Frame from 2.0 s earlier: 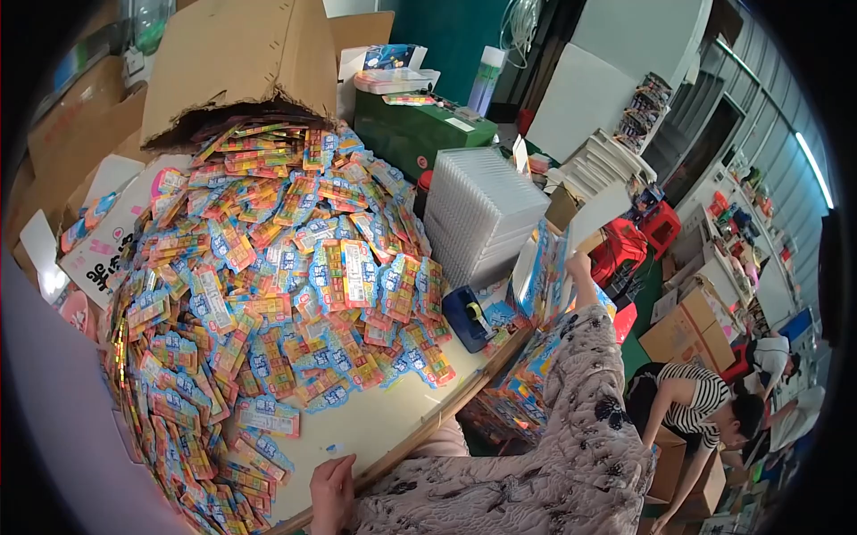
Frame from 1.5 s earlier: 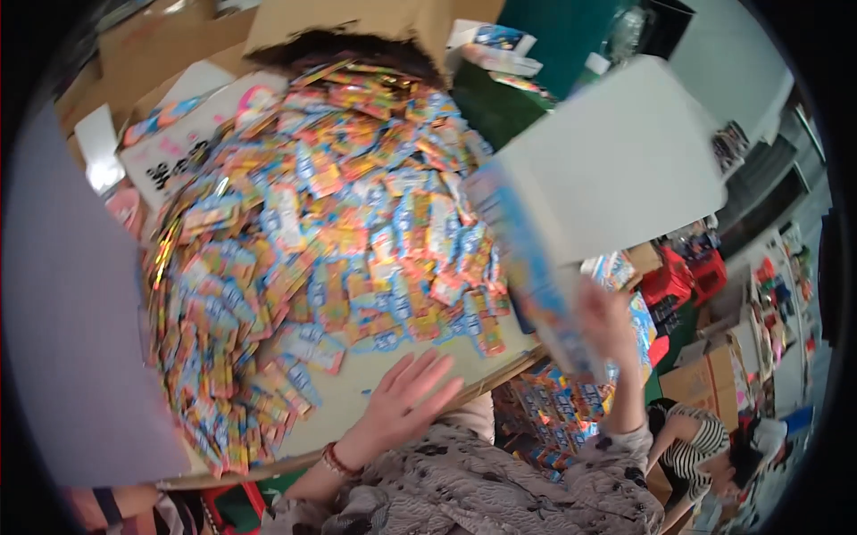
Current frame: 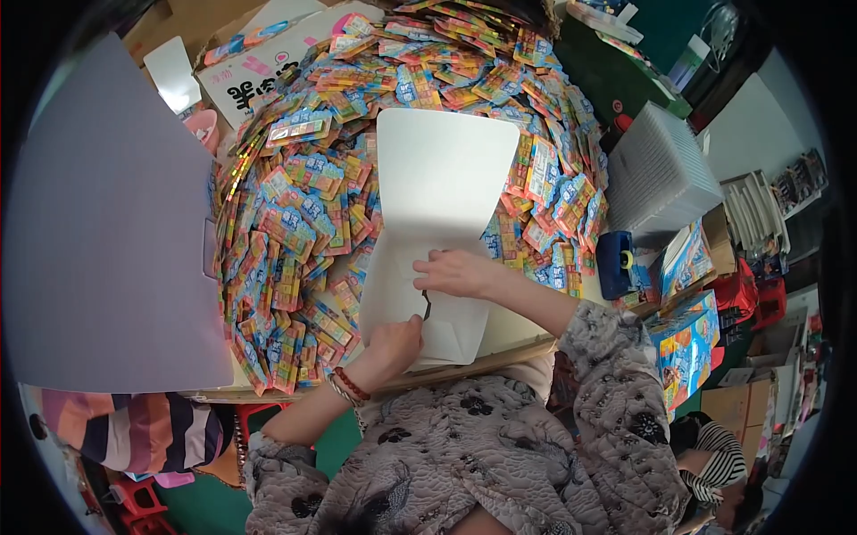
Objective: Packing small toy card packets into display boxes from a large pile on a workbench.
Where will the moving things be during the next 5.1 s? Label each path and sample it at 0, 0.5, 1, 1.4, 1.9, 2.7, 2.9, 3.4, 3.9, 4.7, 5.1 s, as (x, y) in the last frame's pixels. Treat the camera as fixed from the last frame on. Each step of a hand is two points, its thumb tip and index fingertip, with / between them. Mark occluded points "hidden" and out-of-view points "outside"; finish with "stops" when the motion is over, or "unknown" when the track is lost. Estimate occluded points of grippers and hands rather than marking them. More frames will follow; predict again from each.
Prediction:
white-lined cardboard display box with lid: (431, 254) (418, 252) (400, 250) (421, 254) (420, 245) (420, 245) (420, 245) (420, 245) (405, 246) (406, 253) (404, 253)
clear ribbed plastic tray: (680, 158) (680, 158) (680, 158) (681, 155) (681, 156) (726, 95) (755, 68) (438, 286) (409, 306) (443, 300) (459, 282)
left hand: (419, 336)/(409, 332) (450, 348)/(426, 343) (448, 324)/(421, 327) (449, 298)/(434, 303) (595, 277)/(606, 256) (665, 225)/(692, 201) (664, 226)/(690, 201) (560, 382)/(587, 354) (459, 351)/(457, 318) (479, 354)/(465, 320) (425, 326)/(411, 283)
right hand: (437, 287)/(427, 284) (406, 285)/(402, 279) (696, 193)/(700, 187) (695, 191)/(695, 189) (698, 186)/(699, 188) (772, 126)/(769, 125) unknown

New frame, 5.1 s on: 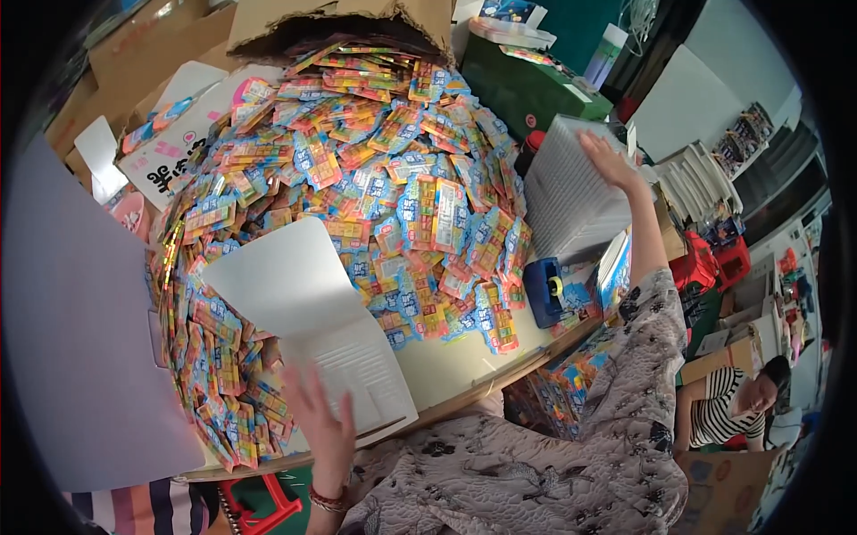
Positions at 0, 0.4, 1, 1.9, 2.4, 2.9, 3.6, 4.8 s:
white-lined cardboard display box with lid: (319, 334) (305, 337) (301, 351) stops
stack of colorful card packets: hidden hidden hidden hidden hidden hidden (448, 301) (441, 355)
left hand: (354, 398)/(330, 363) (281, 402)/(264, 384) (332, 402)/(318, 377) (429, 242)/(412, 212) (420, 267)/(415, 221) (416, 245)/(418, 219) (423, 308)/(413, 291) (405, 367)/(407, 348)
right hand: (578, 145)/(579, 135) (506, 246)/(503, 205) (506, 226)/(512, 217) (506, 194)/(505, 188) (486, 200)/(486, 193) (455, 257)/(458, 243) (459, 264)/(462, 251) (459, 329)/(448, 306)

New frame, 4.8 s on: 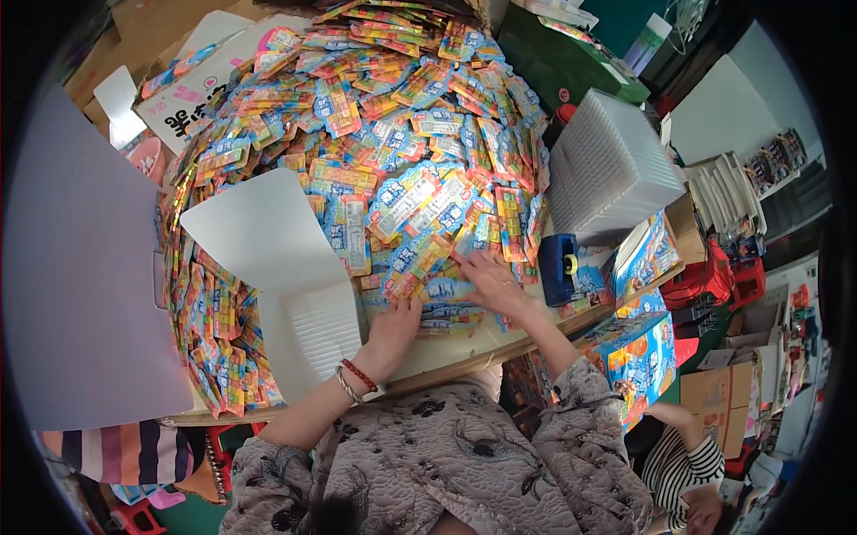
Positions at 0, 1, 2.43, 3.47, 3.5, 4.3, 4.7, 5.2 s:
stack of colorful card packets: (445, 318) (435, 332) (441, 349) (439, 332) (436, 333) (440, 333) (443, 343) (438, 332)
left hand: (405, 326)/(411, 306) (402, 344)/(410, 317) (408, 355)/(421, 331) (412, 344)/(415, 305) (412, 341)/(415, 306) (421, 343)/(432, 289) (412, 355)/(423, 318) (420, 351)/(424, 303)
right hand: (467, 295)/(458, 268) (458, 307)/(455, 265) (382, 296)/(366, 274) (466, 223)/(432, 203) (462, 225)/(428, 209) (450, 306)/(445, 303) (439, 258)/(425, 239) (470, 306)/(468, 303)

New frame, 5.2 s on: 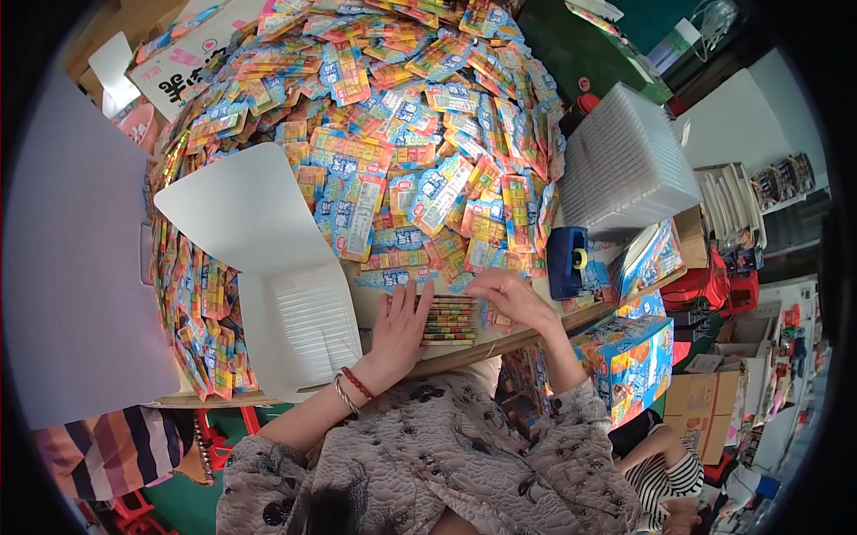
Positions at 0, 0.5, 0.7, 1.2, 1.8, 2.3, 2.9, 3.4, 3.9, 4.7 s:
left hand: (420, 338)/(428, 289) (424, 343)/(431, 296) (424, 344)/(432, 295) (430, 344)/(439, 279) (412, 341)/(444, 281) (412, 347)/(438, 299) (417, 343)/(430, 273) (417, 342)/(426, 270) (412, 339)/(406, 277) (407, 349)/(416, 277)
right hand: (475, 294)/(473, 291) (449, 190)/(427, 174) (460, 206)/(448, 197) (472, 242)/(471, 218) (417, 220)/(402, 172) (470, 275)/(477, 255) (485, 267)/(470, 254) (503, 308)/(471, 275) (499, 297)/(466, 283) (477, 306)/(466, 285)

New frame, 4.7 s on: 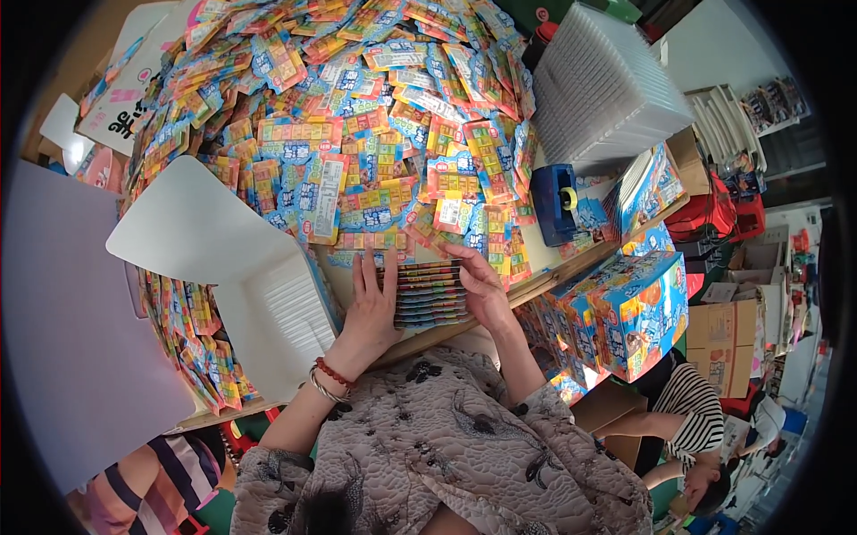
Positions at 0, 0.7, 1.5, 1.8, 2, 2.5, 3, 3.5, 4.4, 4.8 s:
stack of colorful card packets: (427, 293) (426, 293) (427, 292) (427, 292) (427, 293) (423, 295) (391, 304) (296, 348) (311, 349) (306, 356)
left hand: (399, 325)/(390, 249) (398, 323)/(390, 249) (397, 321)/(391, 247) (397, 324)/(392, 247) (395, 318)/(394, 249) (393, 321)/(390, 260) (359, 316)/(363, 260) (305, 379)/(272, 325) (316, 376)/(286, 301) (310, 374)/(291, 304)
right hand: (462, 268)/(448, 246) (463, 268)/(448, 248) (458, 272)/(448, 248) (458, 271)/(446, 250) (456, 271)/(447, 250) (453, 268)/(439, 253) (473, 278)/(451, 236) (309, 308)/(308, 293) (343, 345)/(340, 343) (349, 348)/(343, 345)

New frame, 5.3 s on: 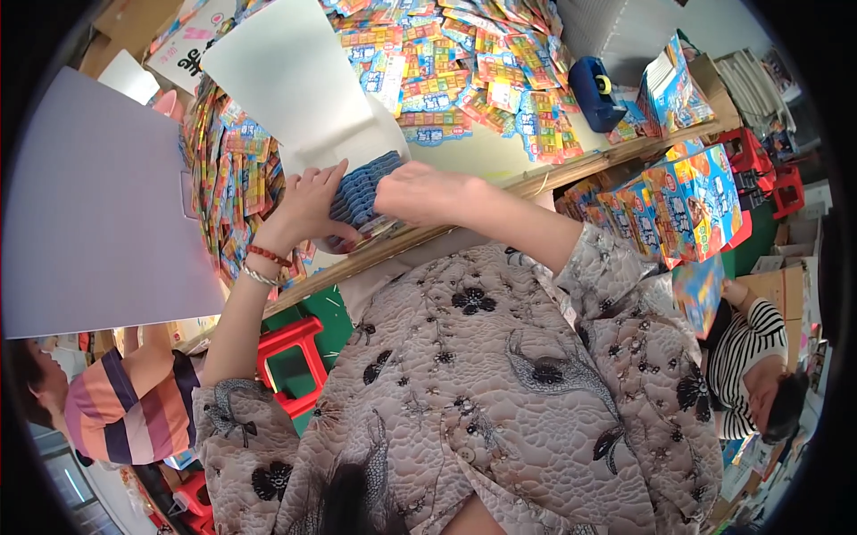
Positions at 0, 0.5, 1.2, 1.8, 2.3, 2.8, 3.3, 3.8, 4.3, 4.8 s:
white-lined cardboard display box with lid: (325, 131) (326, 133) (283, 154) (285, 141) stops
stack of colorful card packets: (364, 191) (387, 206) (352, 166) (348, 172) stops
loose bunch of colorful card packets: hidden hidden (498, 3) (511, 15) (520, 10) (492, 28) (471, 60) (468, 64) (465, 62) (460, 59)
left hand: (355, 241)/(344, 159) (373, 257)/(362, 191) (374, 249)/(323, 176) (515, 52)/(481, 38) (527, 24)/(490, 31) (465, 57)/(458, 58) (456, 96)/(465, 101) (459, 92)/(462, 100) (477, 96)/(472, 102) (469, 92)/(465, 99)
right hand: (396, 210)/(397, 208) (386, 155)/(390, 124) (360, 117)/(360, 117) (534, 48)/(534, 6) (542, 44)/(537, 14) (496, 82)/(497, 47) (476, 124)/(479, 78) (495, 69)/(508, 52) (487, 75)/(495, 73) (477, 44)/(483, 26)

